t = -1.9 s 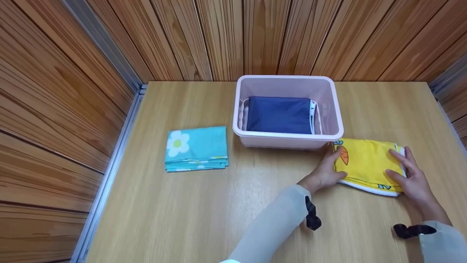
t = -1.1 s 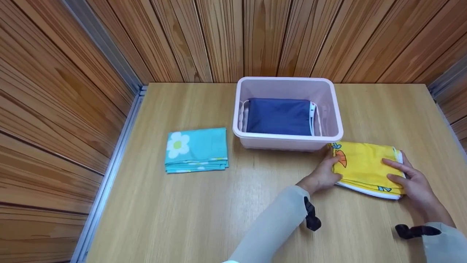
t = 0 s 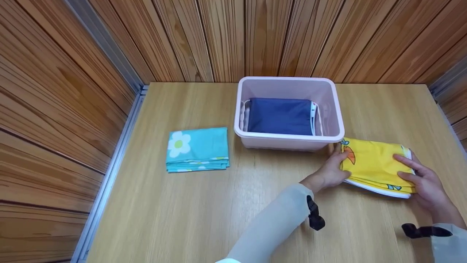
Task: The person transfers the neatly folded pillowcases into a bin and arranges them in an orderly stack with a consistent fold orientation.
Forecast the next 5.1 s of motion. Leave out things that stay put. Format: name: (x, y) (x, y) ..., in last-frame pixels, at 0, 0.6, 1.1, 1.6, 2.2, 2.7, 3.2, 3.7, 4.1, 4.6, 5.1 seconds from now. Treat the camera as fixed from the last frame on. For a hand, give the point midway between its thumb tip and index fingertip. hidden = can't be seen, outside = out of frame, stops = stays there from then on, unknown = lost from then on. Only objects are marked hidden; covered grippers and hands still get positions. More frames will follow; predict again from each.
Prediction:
yellow carrot-print pillowcase: (377, 167) (382, 163) (387, 159) (392, 156) (399, 153) (403, 149) (405, 147) (402, 145) (398, 142) (392, 141) (385, 140)
left hand: (354, 162) (359, 159) (363, 156) (367, 153) (374, 149) (377, 145) (379, 143) (376, 141) (372, 138) (366, 137) (359, 137)
right hand: (399, 161) (406, 157) (413, 154) (420, 151) (426, 147) (431, 143) (433, 140) (431, 139) (428, 136) (422, 134) (416, 134)

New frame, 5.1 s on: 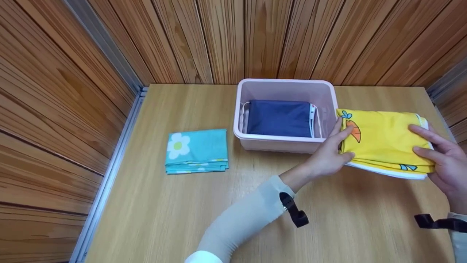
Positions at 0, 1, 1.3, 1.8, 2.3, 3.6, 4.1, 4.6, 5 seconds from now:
yellow carrot-print pillowcase: (384, 142) (370, 142) (363, 142) (352, 143) (337, 145) (312, 144) (308, 141) (307, 135) (304, 130)
left hand: (358, 139) (343, 138) (335, 140) (324, 141) (310, 144) (284, 144) (280, 142) (278, 135) (276, 131)
right hand: (414, 137) (400, 136) (392, 136) (381, 137) (366, 139) (344, 138) (339, 136) (336, 129) (334, 123)

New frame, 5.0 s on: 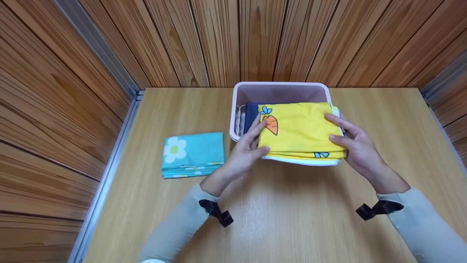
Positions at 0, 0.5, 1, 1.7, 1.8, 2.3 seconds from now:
yellow carrot-print pillowcase: (300, 132) (296, 124) (295, 116) (291, 107) (292, 107) hidden
left hand: (272, 133) (269, 125) (267, 116) (265, 106) (265, 105) unknown
right hand: (329, 125) (324, 117) (322, 109) (320, 100) (320, 99) unknown

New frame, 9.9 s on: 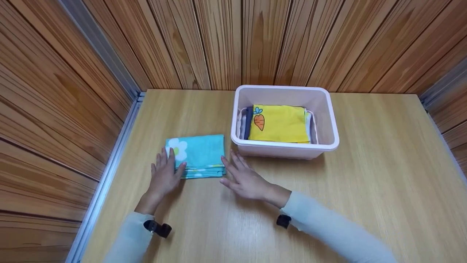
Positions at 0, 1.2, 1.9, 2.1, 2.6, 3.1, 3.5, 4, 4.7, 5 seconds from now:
left hand: (182, 156) (176, 154) (168, 152) (167, 153) (169, 156) (170, 157) (169, 158) (174, 153) (176, 151) (182, 155)
right hand: (224, 168) (222, 158) (227, 151) (226, 152) (226, 153) (226, 156) (228, 157) (228, 150) (221, 150) (221, 151)

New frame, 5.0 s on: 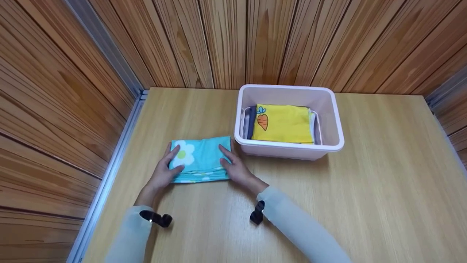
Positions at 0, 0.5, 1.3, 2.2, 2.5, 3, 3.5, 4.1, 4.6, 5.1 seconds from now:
turquoise flower-print pillowcase: (201, 160) (201, 160) (200, 160) (196, 157) (194, 154) (192, 151) (190, 149) (188, 146) (187, 143) (187, 140)
left hand: (185, 154) (185, 156) (183, 155) (178, 151) (175, 149) (172, 146) (170, 144) (167, 140) (166, 136) (165, 134)
right hand: (224, 151) (225, 154) (225, 155) (222, 150) (221, 148) (219, 145) (218, 142) (218, 138) unknown

